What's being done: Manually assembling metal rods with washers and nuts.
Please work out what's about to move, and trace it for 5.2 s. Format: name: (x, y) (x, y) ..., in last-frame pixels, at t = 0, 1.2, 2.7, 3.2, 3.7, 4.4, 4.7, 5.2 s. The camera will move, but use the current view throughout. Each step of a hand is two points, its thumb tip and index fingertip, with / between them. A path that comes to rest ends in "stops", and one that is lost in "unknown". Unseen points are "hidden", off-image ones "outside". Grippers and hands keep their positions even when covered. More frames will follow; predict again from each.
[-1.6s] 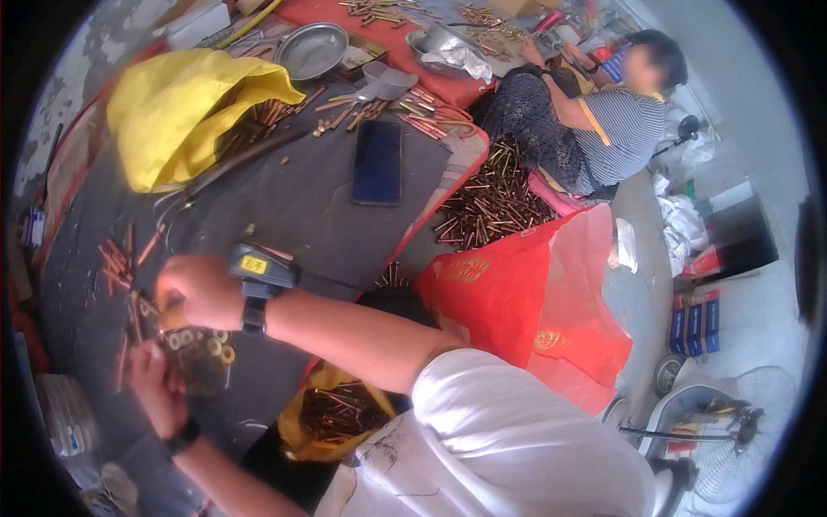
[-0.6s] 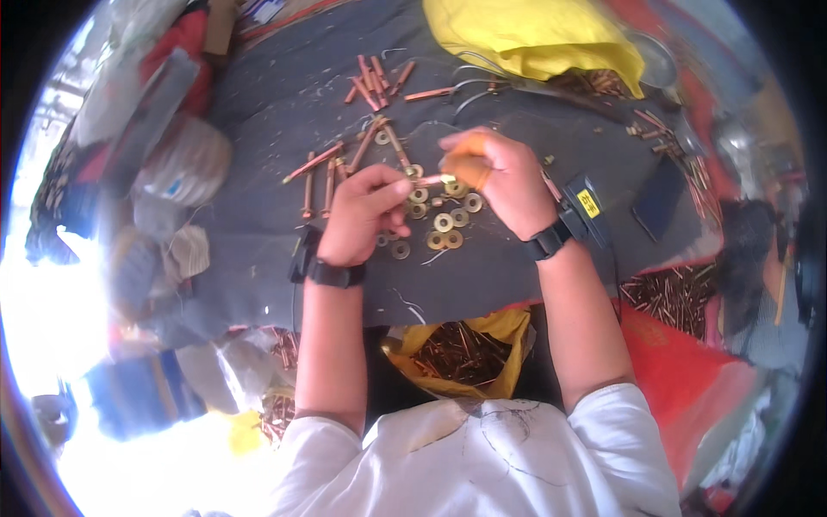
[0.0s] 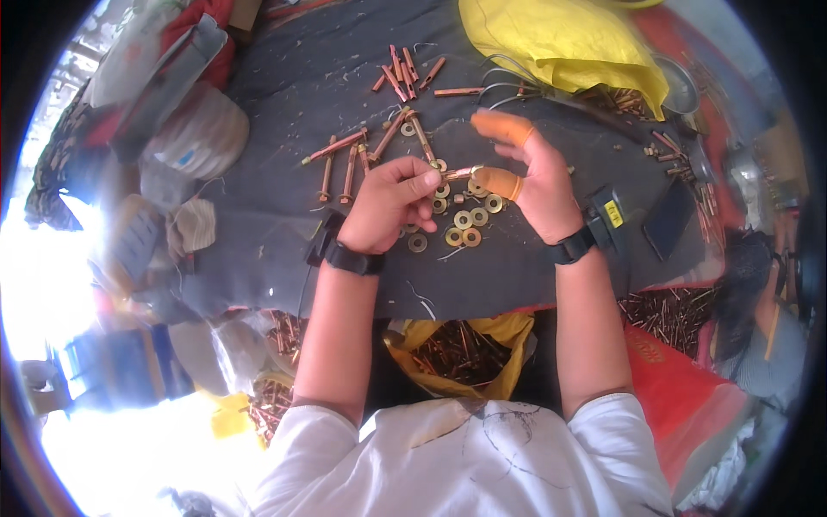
copper-colored sleeve bolt with nut: (390, 134) (394, 128) (440, 171) (443, 167) (436, 166) (440, 308) hidden hidden
copper-colored sleeve bolt with nut: (335, 146) (335, 146) (335, 146) (335, 146) (335, 146) (335, 146) (357, 153) (397, 148)
left hand: (435, 172)/(435, 182) (389, 161)/(384, 139) (434, 175)/(432, 175) (429, 172)/(430, 169) (422, 172)/(429, 164) (403, 183)/(408, 161) (352, 160)/(352, 143) (392, 143)/(383, 121)
right hand: (478, 162)/(481, 142) (477, 167)/(481, 151) (472, 175)/(470, 153) (477, 155)/(474, 145) (501, 131)/(469, 121) (481, 151)/(479, 143) (478, 161)/(478, 148) (444, 172)/(439, 159)

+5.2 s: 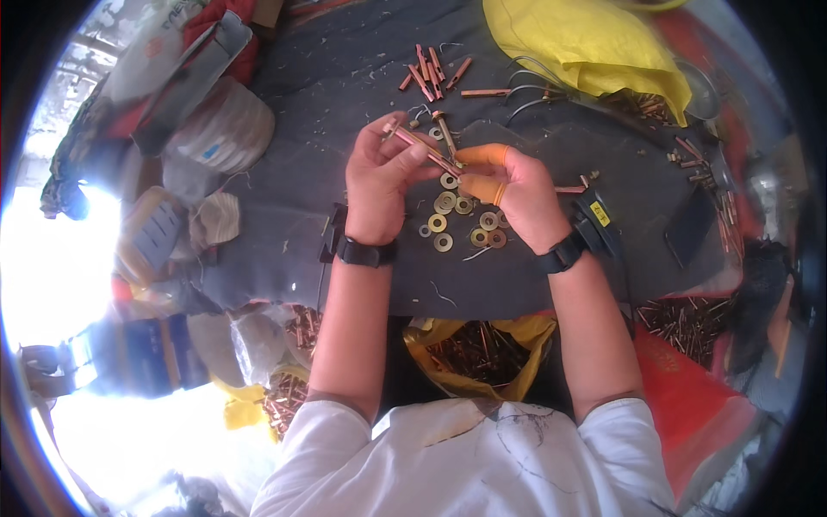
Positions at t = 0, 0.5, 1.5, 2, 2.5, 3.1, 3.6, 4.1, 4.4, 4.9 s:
copper-colored sleeve bolt with nut: (423, 147) (450, 153) (461, 160) (454, 160) (469, 174) hidden hidden hidden hidden hidden
copper-colored sleeve bolt with nut: (385, 156) (385, 156) (385, 156) (385, 156) (385, 156) (385, 156) (405, 133) (474, 158) (475, 161) (484, 168)
left hand: (418, 143)/(409, 120) (440, 152)/(430, 135) (434, 156)/(443, 166) (427, 154)/(440, 161) (437, 162)/(446, 171) (390, 184)/(371, 180) (401, 158)/(386, 158) (442, 163)/(444, 161) (444, 165)/(448, 165) (445, 165)/(450, 170)
right hand: (469, 173)/(464, 160) (478, 166)/(478, 154) (498, 154)/(491, 141) (527, 127)/(492, 130) (517, 133)/(500, 142) (494, 156)/(491, 147) (497, 156)/(493, 146) (493, 154)/(491, 144) (493, 157)/(498, 145) (496, 155)/(497, 136)

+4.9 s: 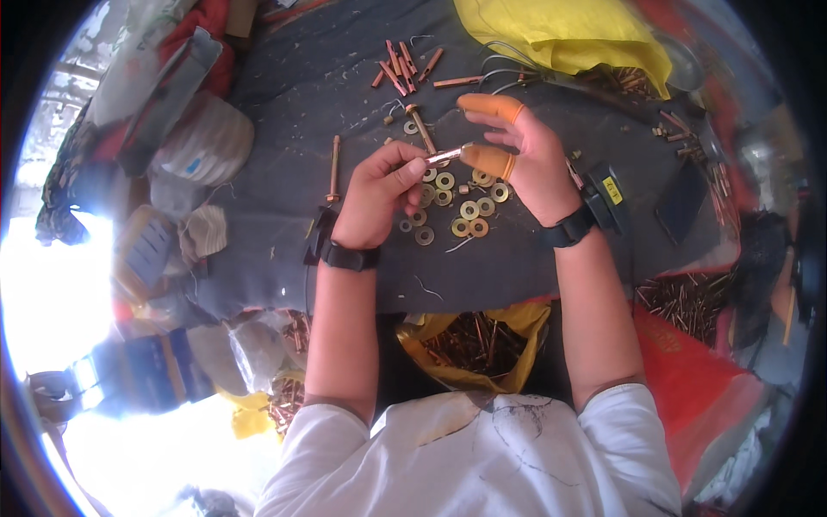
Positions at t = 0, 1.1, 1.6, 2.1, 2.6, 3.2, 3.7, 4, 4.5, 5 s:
copper-colored sleeve bolt with nut: hidden hidden (375, 152) (391, 130) (450, 155) (454, 163) (460, 168) (468, 166) (442, 169) (455, 178)
left hand: (419, 159)/(425, 162) (414, 159)/(427, 162) (397, 181)/(388, 175) (355, 154)/(360, 152) (392, 154)/(400, 164) (388, 156)/(391, 169) (403, 160)/(405, 171) (405, 168)/(406, 181) (419, 163)/(424, 178) (421, 173)/(432, 181)
right hand: (468, 143)/(468, 124) (470, 148)/(469, 142) (477, 158)/(483, 150) (439, 159)/(450, 134) (437, 157)/(440, 139) (433, 159)/(450, 147) (444, 170)/(458, 159) (443, 178)/(457, 161) (464, 155)/(470, 150) (491, 119)/(486, 132)

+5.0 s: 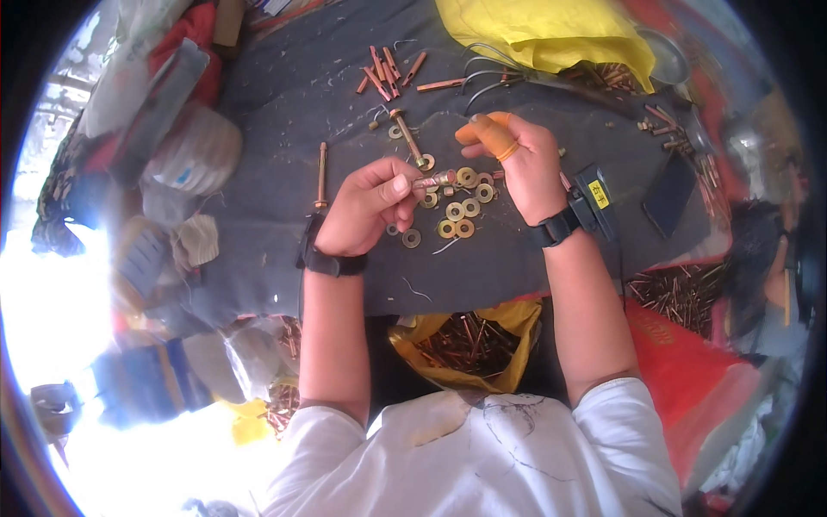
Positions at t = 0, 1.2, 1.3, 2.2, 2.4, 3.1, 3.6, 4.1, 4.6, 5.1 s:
copper-colored sleeve bolt with nut: (322, 174) (423, 158) (419, 153) (418, 164) (398, 167) (392, 163) (455, 343) hidden hidden hidden
brass-colored sleeve bolt with nut: (408, 138) (408, 138) (408, 138) (408, 138) (408, 138) (408, 138) (408, 138) (430, 163) (435, 135) (438, 149)
left hand: (403, 176)/(416, 184) (393, 160)/(398, 167) (389, 154)/(390, 169) (399, 161)/(401, 172) (373, 165)/(376, 175) (362, 164)/(361, 174) (407, 171)/(417, 146) (426, 174)/(426, 160) (432, 139)/(423, 134) (422, 143)/(428, 153)
right hand: (471, 120)/(467, 134) (444, 155)/(446, 145) (446, 147)/(446, 135) (439, 167)/(445, 151) (423, 171)/(435, 156) (406, 177)/(418, 156) (455, 164)/(463, 160) (444, 170)/(453, 155) (500, 120)/(496, 108) (491, 119)/(485, 110)

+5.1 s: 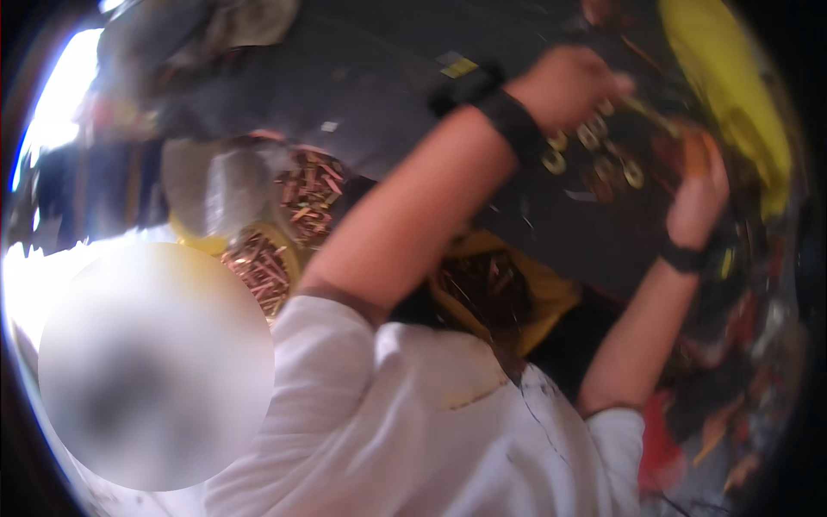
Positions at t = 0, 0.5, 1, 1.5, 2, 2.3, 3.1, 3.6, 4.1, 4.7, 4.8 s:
brass-colored sleeve bolt with nut: (650, 115) (648, 119) (649, 120) (652, 116) (649, 122) (650, 148) hidden hidden hidden hidden hidden
brass washer: hidden hidden hidden hidden hidden hidden hidden (622, 124) (627, 132) (632, 142) (632, 142)
left hand: (630, 93)/(620, 103) (624, 86)/(601, 100) (616, 84)/(604, 99) (614, 79)/(601, 95) (612, 81)/(598, 98) (618, 110)/(604, 125) (601, 110)/(603, 102) (617, 112)/(616, 112) (613, 68)/(605, 75) (597, 52)/(590, 78) (599, 63)/(593, 83)
right hand: (693, 136)/(687, 121) (672, 132)/(663, 124) (657, 132)/(657, 128) (663, 131)/(666, 123) (659, 125)/(657, 125) (659, 130)/(655, 131) (630, 134)/(641, 134) (633, 131)/(629, 113) (639, 125)/(639, 133) (691, 127)/(667, 133) (683, 122)/(662, 132)

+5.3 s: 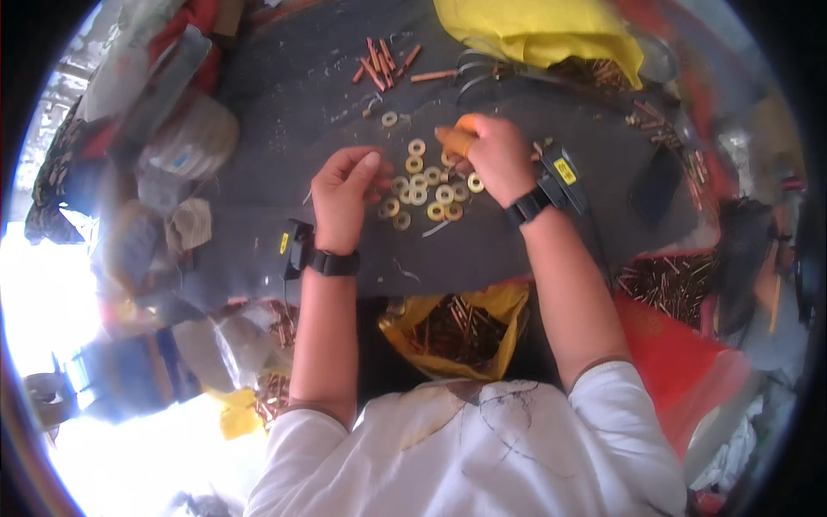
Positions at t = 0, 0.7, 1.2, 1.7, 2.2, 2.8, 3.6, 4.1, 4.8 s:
bunch of copper-colored sleeve bolts: hidden hidden hidden hidden (436, 324) (372, 126) (346, 123) (373, 115) (373, 115)
copper-colored sleeve bolt with nut: hidden hidden hidden hidden hidden hidden hidden (399, 130) (436, 132)
left hand: (374, 157)/(384, 159) (469, 327)/(479, 311) (457, 320)/(455, 310) (458, 334)/(465, 323) (420, 335)/(426, 317) (358, 140)/(357, 145) (335, 125)/(334, 113) (382, 135)/(388, 121) (420, 143)/(426, 141)
right hand: (441, 129)/(451, 145) (454, 149)/(467, 140) (491, 146)/(501, 140) (539, 144)/(547, 140) (598, 174)/(599, 170) (543, 170)/(543, 161) (423, 182)/(425, 163) (442, 133)/(448, 118) (468, 121)/(464, 110)

